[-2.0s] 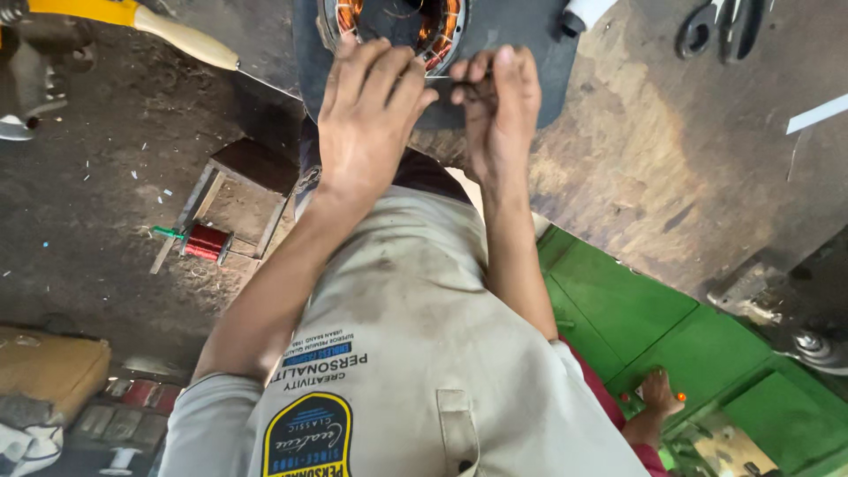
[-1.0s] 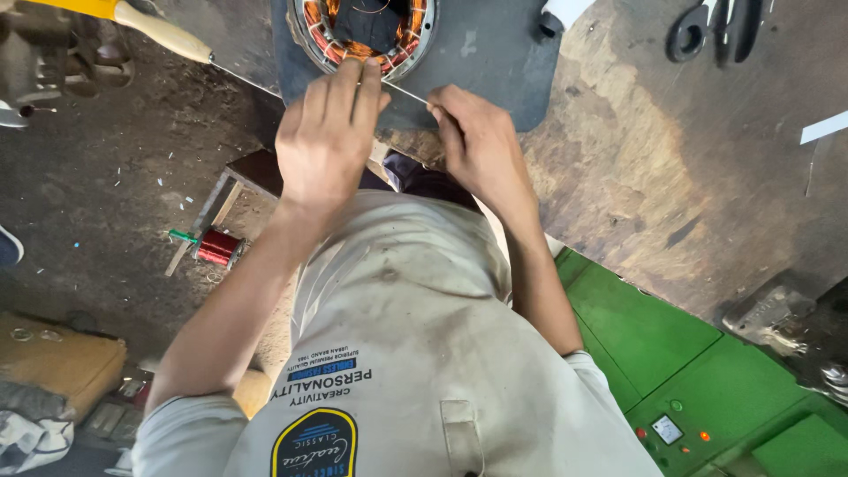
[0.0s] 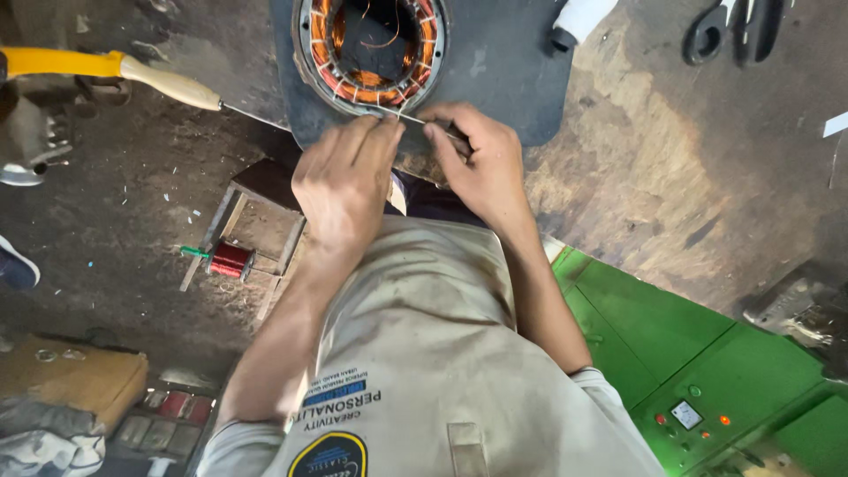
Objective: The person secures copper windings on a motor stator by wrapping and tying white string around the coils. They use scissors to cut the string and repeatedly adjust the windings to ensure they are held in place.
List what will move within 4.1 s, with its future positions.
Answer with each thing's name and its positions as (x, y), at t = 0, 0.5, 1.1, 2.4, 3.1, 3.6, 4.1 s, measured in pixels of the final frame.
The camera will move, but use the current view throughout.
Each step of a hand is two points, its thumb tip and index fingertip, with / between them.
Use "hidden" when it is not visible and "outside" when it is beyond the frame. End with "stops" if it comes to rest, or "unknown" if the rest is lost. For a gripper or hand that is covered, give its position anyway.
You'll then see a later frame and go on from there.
length of white string: (398, 114) (407, 115) (421, 116) hidden hidden (417, 111) (410, 102)
thin metal lacing needle: (413, 119) (417, 128) (422, 139) hidden hidden hidden hidden
left hand: (400, 129)/(387, 119) (411, 136)/(407, 117) (396, 153)/(405, 121) (345, 166)/(363, 149) (377, 157)/(402, 136) (402, 111)/(408, 99) (402, 102)/(406, 91)
right hand: (431, 128)/(430, 116) (430, 147)/(425, 135) (427, 142)/(428, 130) (409, 161)/(398, 129) (389, 138)/(389, 130) (411, 125)/(407, 110) (406, 115)/(414, 102)

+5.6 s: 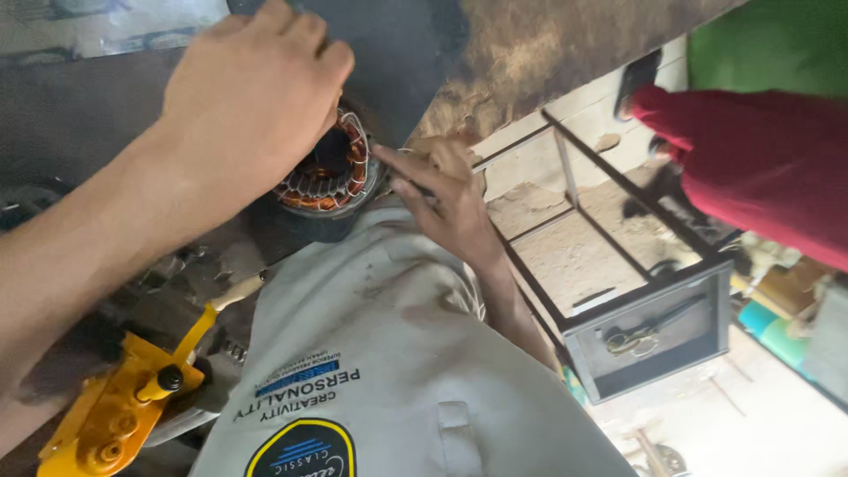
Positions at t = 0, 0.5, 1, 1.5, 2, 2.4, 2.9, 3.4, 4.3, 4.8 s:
large black-handled scissors: outside outside outside outside outside outside outside outside (264, 254) (125, 290)
length of white string: (358, 126) (362, 138) (365, 148) (364, 147) (342, 162) (332, 162) (349, 153) (347, 161) (347, 195) (362, 243)
left hand: (330, 110)/(317, 87) (356, 188)/(335, 166) (322, 188)/(278, 153) (384, 151)/(350, 168) (365, 151)/(362, 162) (351, 166)/(355, 158) (343, 155)/(363, 167) (350, 160)/(362, 182) (371, 200)/(367, 210) (376, 256)/(398, 271)
right hand: (394, 177)/(384, 140) (366, 184)/(349, 159) (380, 116)/(363, 109) outside (346, 140)/(322, 136) (365, 188)/(349, 172) outside outside (494, 156)/(451, 137) (455, 176)/(410, 96)

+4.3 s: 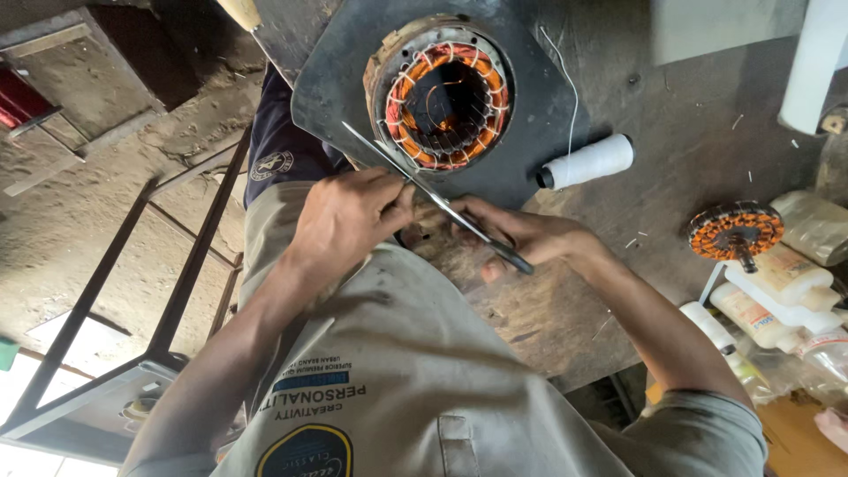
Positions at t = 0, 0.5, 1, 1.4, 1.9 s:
large black-handled scissors: (453, 212) (561, 230) (612, 260) (635, 265) (572, 272)
length of white string: (408, 182) (427, 250) hidden hidden hidden
left hand: (407, 202)/(393, 200) (423, 270)/(394, 282) (433, 216)/(429, 237) (486, 284)/(528, 247) (470, 258)/(491, 246)
right hand: (485, 282)/(441, 219) (477, 275)/(509, 212) (469, 269)/(501, 228) (482, 287)/(505, 238) (440, 264)/(489, 240)

